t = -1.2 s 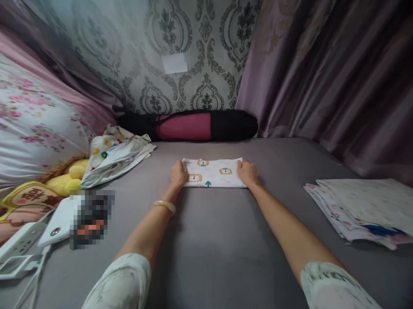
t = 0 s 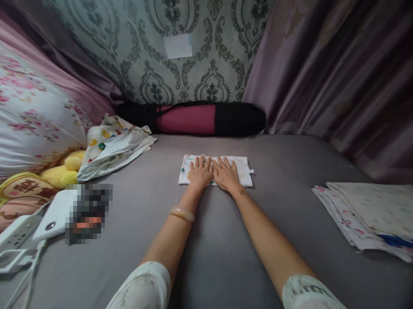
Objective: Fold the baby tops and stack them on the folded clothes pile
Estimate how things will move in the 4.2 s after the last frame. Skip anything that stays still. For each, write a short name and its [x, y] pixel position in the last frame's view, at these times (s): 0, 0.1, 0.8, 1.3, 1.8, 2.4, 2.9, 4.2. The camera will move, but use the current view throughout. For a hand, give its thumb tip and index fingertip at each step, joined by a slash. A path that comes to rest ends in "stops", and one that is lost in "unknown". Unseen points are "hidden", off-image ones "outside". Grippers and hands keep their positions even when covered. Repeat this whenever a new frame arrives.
left hand: [212, 166]/[210, 158] [213, 167]/[209, 158] [204, 164]/[196, 157] [193, 163]/[186, 158] [185, 159]/[183, 154] [179, 160]/[179, 157] [176, 158]/[178, 157] [167, 158]/[170, 157]
right hand: [215, 169]/[213, 160] [216, 169]/[214, 159] [221, 167]/[223, 158] [232, 164]/[238, 158] [226, 165]/[228, 157] [213, 166]/[215, 158] [198, 165]/[202, 157] [176, 168]/[182, 159]

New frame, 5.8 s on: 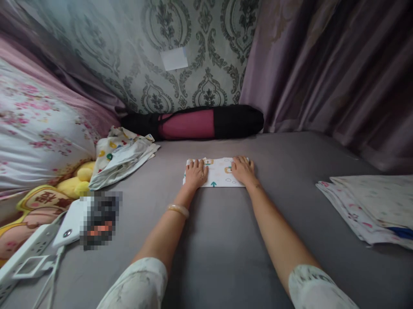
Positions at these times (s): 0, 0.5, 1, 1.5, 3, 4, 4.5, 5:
lion-print baby top: [218, 173] [218, 173] [218, 173] [218, 169] [219, 216] stops
left hand: [207, 168]/[203, 162] [199, 156]/[199, 157] [197, 163]/[199, 162] [193, 155]/[195, 153] [190, 240]/[203, 235] [217, 208]/[214, 193] [208, 207]/[205, 193] [197, 206]/[191, 192]
right hand: [234, 163]/[232, 159] [240, 161]/[236, 159] [241, 162]/[237, 160] [247, 154]/[242, 152] [259, 237]/[251, 235] [223, 210]/[220, 194] [231, 207]/[228, 191] [241, 204]/[244, 188]

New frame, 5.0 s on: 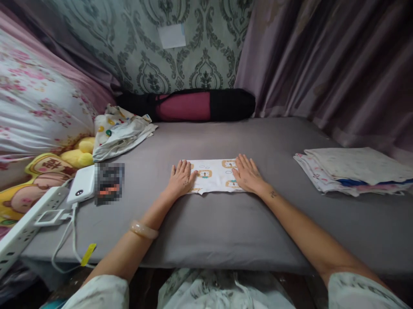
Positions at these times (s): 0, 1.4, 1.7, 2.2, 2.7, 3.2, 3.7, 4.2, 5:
left hand: [196, 172]/[190, 163] [175, 164]/[177, 160] [174, 164]/[175, 160] [174, 164]/[175, 160] [176, 166]/[178, 161] [187, 170]/[188, 163] [197, 178]/[197, 168] [195, 179]/[195, 169] [208, 181]/[205, 170]
right hand: [233, 170]/[236, 159] [207, 174]/[207, 164] [193, 175]/[194, 164] [184, 175]/[186, 164] [177, 177]/[180, 165] [193, 177]/[194, 165] [210, 172]/[211, 162] [219, 171]/[220, 161] [222, 176]/[221, 165]

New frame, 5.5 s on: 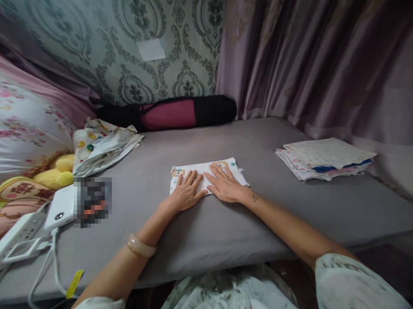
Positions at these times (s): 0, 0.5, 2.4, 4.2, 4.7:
lion-print baby top: [208, 177] [208, 177] [233, 163] [323, 151] [314, 153]
left hand: [207, 190]/[202, 175] [194, 180]/[191, 172] unknown
right hand: [209, 186]/[205, 173] [222, 175]/[216, 166] [269, 156]/[268, 153] [377, 134]/[370, 133] [370, 142]/[367, 138]

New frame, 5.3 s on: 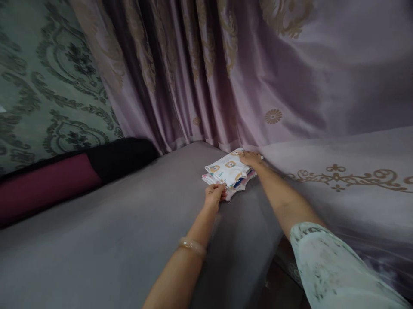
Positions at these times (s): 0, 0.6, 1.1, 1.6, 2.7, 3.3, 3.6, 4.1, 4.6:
white baby top with bear motif: outside outside outside outside outside outside outside [49, 251] [136, 218]
left hand: [226, 183]/[224, 188] [191, 209]/[188, 210] [99, 253]/[100, 256] [85, 256]/[92, 258] outside outside outside outside [60, 222]/[76, 208]
right hand: [239, 152]/[243, 154] [206, 177]/[203, 172] [207, 176]/[203, 171] [134, 238]/[127, 233] [75, 291]/[75, 274] [73, 293]/[74, 276] [81, 272]/[75, 264] [50, 254]/[57, 239] [123, 202]/[130, 205]

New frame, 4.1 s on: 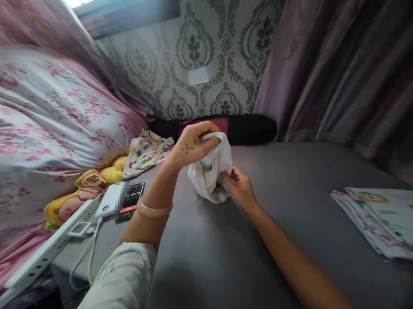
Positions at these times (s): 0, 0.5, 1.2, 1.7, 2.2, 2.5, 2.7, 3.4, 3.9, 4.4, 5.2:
white baby top with bear motif: [211, 170] [253, 185] [241, 199] [244, 196] [244, 190] [244, 190] [244, 190] [241, 183] [239, 174] [247, 167] [245, 162]
left hand: [218, 137]/[219, 138] [230, 159]/[234, 155] [249, 174]/[244, 182] [234, 186]/[225, 187] [213, 176]/[217, 172] [222, 169]/[223, 165] [226, 171]/[225, 168] [210, 157]/[208, 158] [212, 131]/[210, 134] unknown
right hand: [222, 174]/[221, 167] [281, 171]/[276, 176] [247, 177]/[244, 177] [255, 169]/[253, 172] [263, 165]/[262, 168] [261, 166]/[261, 170] [261, 166]/[260, 170] [266, 168]/[265, 172] [286, 135]/[284, 138] [282, 135]/[283, 138] [286, 131]/[283, 134]

